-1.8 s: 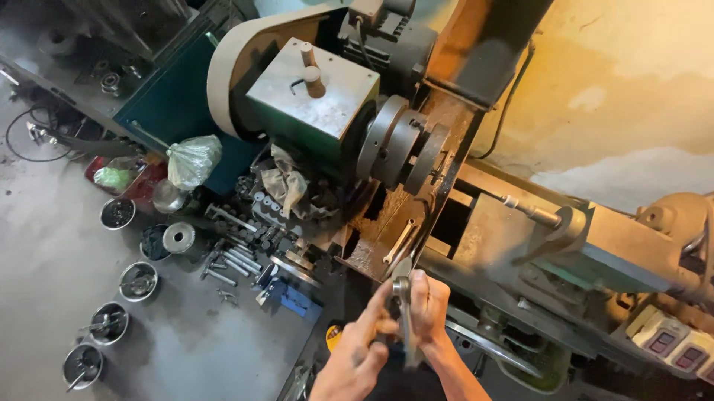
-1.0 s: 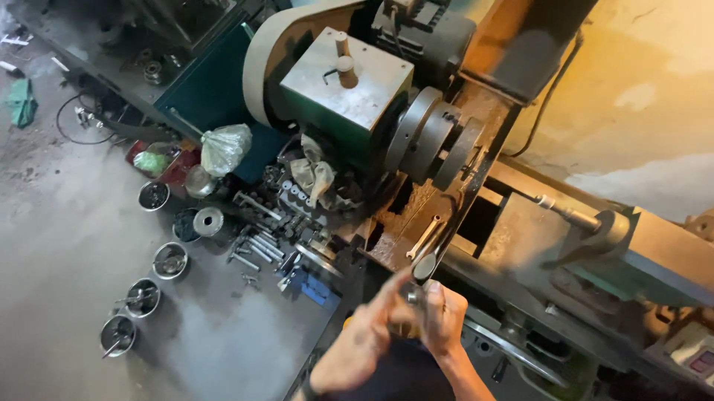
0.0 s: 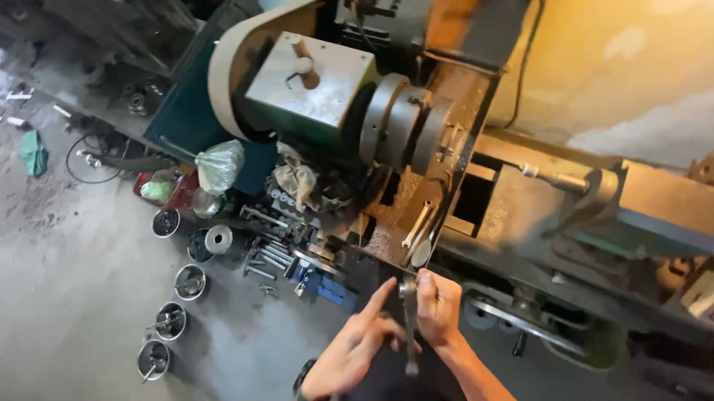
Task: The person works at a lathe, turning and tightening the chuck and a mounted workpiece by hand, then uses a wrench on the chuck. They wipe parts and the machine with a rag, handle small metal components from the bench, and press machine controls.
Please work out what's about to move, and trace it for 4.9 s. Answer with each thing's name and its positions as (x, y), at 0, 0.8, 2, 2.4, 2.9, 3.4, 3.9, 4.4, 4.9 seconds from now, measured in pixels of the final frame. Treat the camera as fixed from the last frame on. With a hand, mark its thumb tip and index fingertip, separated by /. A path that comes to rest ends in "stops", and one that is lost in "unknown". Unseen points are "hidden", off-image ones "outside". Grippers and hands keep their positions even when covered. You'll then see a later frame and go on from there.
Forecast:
metal connecting rod with crank pin: (409, 315) (402, 286) (417, 297) (416, 286) (409, 273) (399, 261) (415, 286) (407, 295) (407, 293)
left hand: (384, 313)/(396, 282) (362, 300)/(379, 236) (421, 314)/(392, 221) (425, 309)/(397, 219) (419, 288)/(388, 216) (404, 246)/(355, 196) (414, 264)/(374, 201) (415, 317)/(396, 243) (415, 286)/(389, 222)
right hand: (424, 275)/(422, 293) (418, 275)/(416, 298) (430, 270)/(420, 288) (434, 258)/(426, 280) (433, 255)/(430, 276) (423, 262)/(423, 285) (427, 263)/(422, 287) (425, 272)/(415, 295) (426, 279)/(424, 304)

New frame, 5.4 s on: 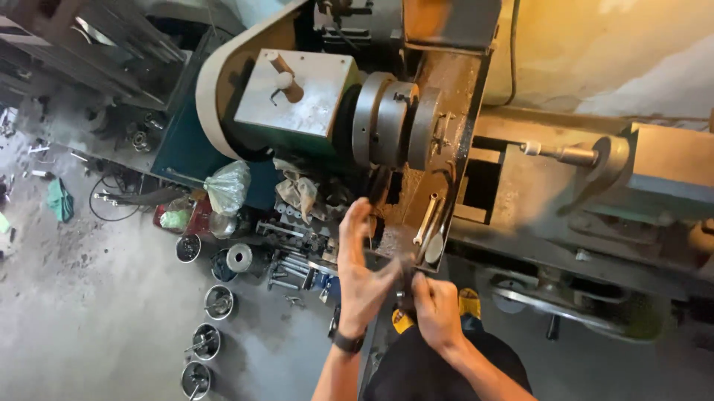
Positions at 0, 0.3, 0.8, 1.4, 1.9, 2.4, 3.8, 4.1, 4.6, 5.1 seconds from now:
metal connecting rod with crank pin: (405, 287) (403, 279) (410, 275) (402, 284) (388, 266) (405, 283) (418, 285) (416, 279) (404, 273) (407, 270)
left hand: (410, 266)/(361, 206) (410, 279)/(373, 219) (411, 260)/(359, 198) (409, 280)/(373, 218) (392, 251)/(350, 205) (404, 273)/(359, 207) (379, 292)/(380, 242) (388, 286)/(385, 246) (362, 279)/(370, 230) (383, 287)/(372, 242)
right hand: (418, 276)/(422, 301) (423, 271)/(423, 296) (412, 262)/(407, 283) (418, 262)/(411, 287) (407, 263)/(408, 286) (412, 249)/(409, 273) (426, 246)/(415, 266) (431, 248)/(420, 269) (422, 258)/(414, 283) (425, 249)/(413, 270)

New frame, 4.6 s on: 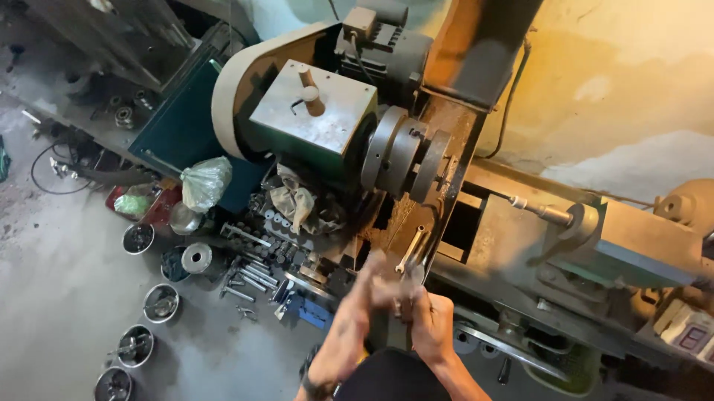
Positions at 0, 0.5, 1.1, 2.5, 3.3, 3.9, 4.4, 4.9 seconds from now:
metal connecting rod with crank pin: (406, 301) (407, 297) (402, 279) (403, 298) (429, 299) (408, 290) (414, 306) (415, 316)
left hand: (375, 302)/(383, 254) (388, 312)/(379, 266) (385, 304)/(378, 249) (386, 308)/(381, 259) (400, 321)/(392, 271) (381, 301)/(387, 246) (377, 321)/(383, 278) (367, 338)/(381, 275)
right hand: (420, 288)/(407, 312) (425, 279)/(408, 298) (426, 277)/(406, 295) (426, 280)/(409, 293) (450, 271)/(436, 286) unknown

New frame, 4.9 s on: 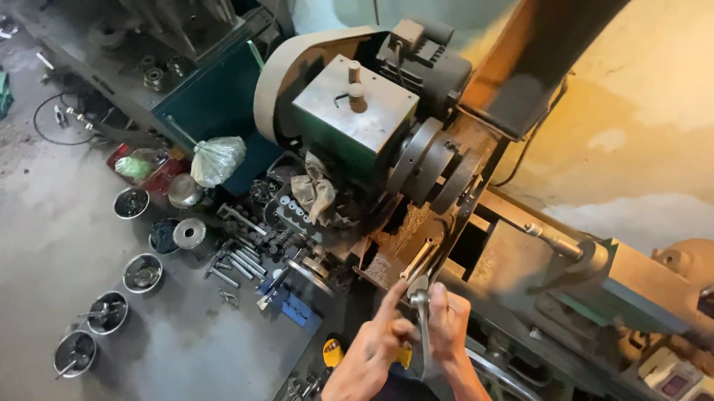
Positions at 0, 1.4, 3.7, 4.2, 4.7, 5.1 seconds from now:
metal connecting rod with crank pin: (423, 320) (414, 309) hidden hidden outside outside
hinged sheet-metal chuck guard: (531, 62) (531, 62) (544, 10) (509, 94) (467, 194) (442, 184)
left hand: (381, 332)/(396, 273) (396, 288)/(387, 246) unknown
right hand: (439, 285)/(421, 303) (433, 292)/(424, 310) outside unknown

